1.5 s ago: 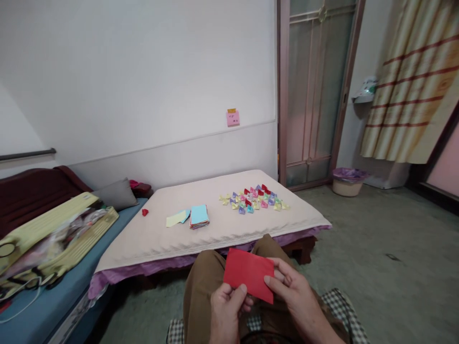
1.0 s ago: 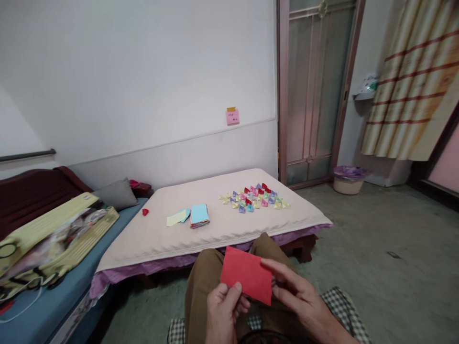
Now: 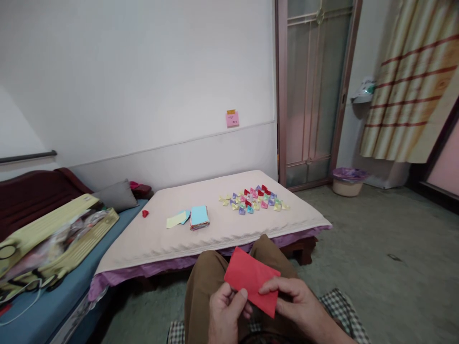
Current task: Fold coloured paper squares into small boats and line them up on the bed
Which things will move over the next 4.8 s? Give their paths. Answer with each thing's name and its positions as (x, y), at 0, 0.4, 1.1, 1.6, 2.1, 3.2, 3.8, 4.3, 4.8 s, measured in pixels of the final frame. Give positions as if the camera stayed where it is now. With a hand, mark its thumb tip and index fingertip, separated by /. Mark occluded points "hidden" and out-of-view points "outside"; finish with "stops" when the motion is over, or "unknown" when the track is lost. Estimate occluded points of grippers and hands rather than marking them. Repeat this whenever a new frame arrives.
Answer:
red paper sheet: (252, 281) (241, 272) (257, 276) (251, 281) (251, 274) (248, 277) (248, 279) (257, 288) (261, 292)
left hand: (245, 284)/(248, 292) (234, 278)/(236, 285) (237, 283)/(227, 264) (240, 284)/(246, 301) (246, 287)/(256, 306) (252, 288)/(255, 300) (240, 284)/(238, 297) (247, 288)/(239, 278) (248, 290)/(248, 285)
right hand: (266, 300)/(260, 299) (270, 282)/(261, 269) (270, 295)/(258, 289) (267, 299)/(261, 299) (264, 286)/(270, 293) (264, 284)/(267, 271) (262, 306)/(252, 271) (259, 297)/(256, 295) (260, 298)/(254, 297)

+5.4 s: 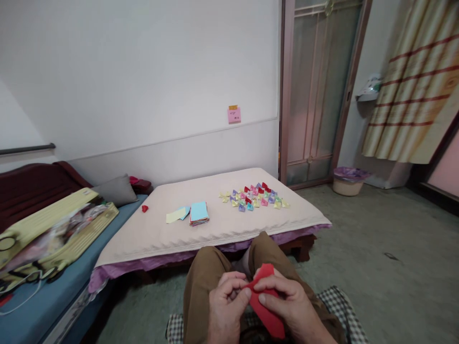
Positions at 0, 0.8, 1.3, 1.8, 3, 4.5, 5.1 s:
red paper sheet: (264, 296) (263, 291) (260, 288) (262, 284) (256, 279) (253, 288) (251, 285)
left hand: (250, 287)/(251, 291) (249, 285)/(248, 300) (246, 283)/(245, 297) (258, 302)/(253, 309) (259, 292)/(261, 292) (243, 278)/(248, 284) (240, 278)/(244, 279)
right hand: (258, 296)/(256, 292) (265, 279)/(258, 276) (266, 299)/(255, 293) (267, 294)/(259, 279) (260, 287)/(254, 277) (263, 295)/(251, 296) (268, 279)/(267, 275)

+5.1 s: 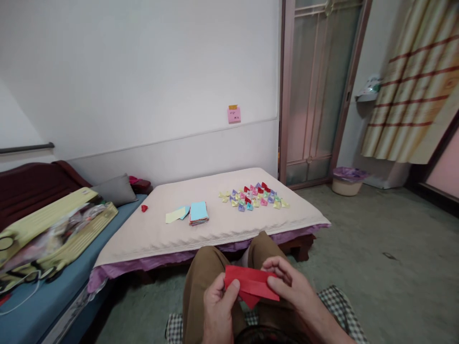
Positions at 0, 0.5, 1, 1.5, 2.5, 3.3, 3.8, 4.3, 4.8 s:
red paper sheet: (251, 285) (251, 286) (254, 278) (235, 278) (245, 284) (256, 296) (255, 298) (254, 296) (254, 301)
left hand: (240, 278)/(244, 279) (233, 275)/(233, 275) (250, 297)/(255, 283) (237, 276)/(235, 268) (241, 279)/(242, 274) (244, 288)/(247, 286) (244, 292)/(247, 292) (243, 293)/(242, 279) (247, 300)/(243, 274)
right hand: (268, 279)/(267, 275) (260, 286)/(258, 290) (260, 285)/(257, 278) (259, 279)/(258, 276) (260, 293)/(257, 272) (265, 290)/(263, 293) (266, 293)/(267, 303) (267, 291)/(267, 296) (261, 299)/(262, 304)

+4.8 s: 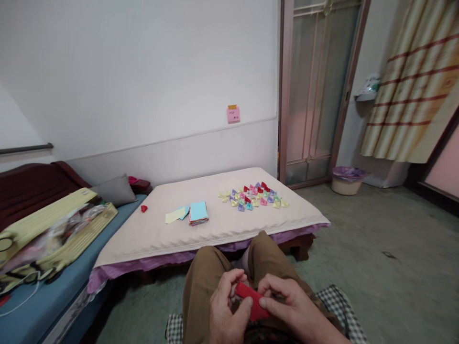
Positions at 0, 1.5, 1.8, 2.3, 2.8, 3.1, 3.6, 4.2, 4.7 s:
red paper sheet: (253, 301) (253, 304) (252, 304) (251, 305) (252, 305) (251, 305) (250, 309) (256, 312) (265, 313)
left hand: (246, 299)/(242, 274) (241, 287)/(245, 288) (241, 284)/(241, 284) (240, 284)/(241, 287) (248, 288)/(249, 293) (245, 289)/(248, 296) (246, 289)/(248, 294) (247, 286)/(240, 273) (243, 278)/(249, 289)
right hand: (260, 299)/(262, 304) (256, 301)/(251, 310) (256, 303)/(249, 312) (255, 306)/(248, 315) (253, 310)/(241, 312) (253, 311)/(246, 318) (254, 311)/(253, 327) (259, 305)/(262, 307) (265, 305)/(259, 290)

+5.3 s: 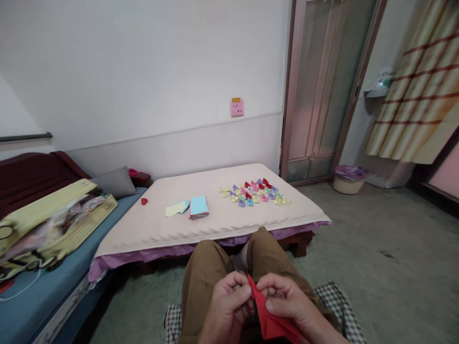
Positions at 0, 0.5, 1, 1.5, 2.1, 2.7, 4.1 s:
red paper sheet: (267, 315) (265, 319) (268, 318) (255, 305) (249, 296) (258, 295) (266, 319)
left hand: (250, 285)/(248, 290) (249, 290)/(252, 290) (248, 282)/(252, 302) (245, 280)/(244, 297) (234, 273)/(233, 286) unknown
right hand: (267, 307)/(259, 289) (264, 313)/(256, 292) (265, 307)/(257, 292) (259, 305)/(258, 295) (269, 302)/(262, 301) (268, 290)/(265, 296) (267, 303)/(263, 290)

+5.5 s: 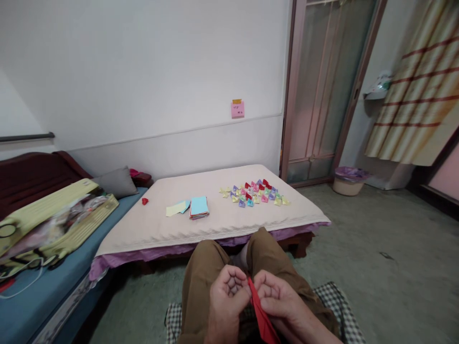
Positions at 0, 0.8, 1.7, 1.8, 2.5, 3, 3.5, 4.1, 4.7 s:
red paper sheet: (262, 314) (268, 309) (267, 314) (268, 314) (268, 307) (262, 298) (257, 298) (254, 296) (256, 309)
left hand: (252, 288)/(246, 282) (248, 278)/(246, 273) (255, 288)/(257, 284) (252, 287)/(256, 283) (256, 286)/(254, 291) (248, 280)/(242, 280) (245, 278)/(240, 279) (246, 278)/(250, 289) (250, 285)/(244, 285)
right hand: (263, 304)/(259, 293) (266, 298)/(261, 292) (260, 301)/(261, 294) (260, 300)/(262, 294) (258, 298)/(259, 298) (264, 283)/(266, 286) (264, 291)/(261, 297) (264, 296)/(258, 302) (260, 295)/(259, 302)

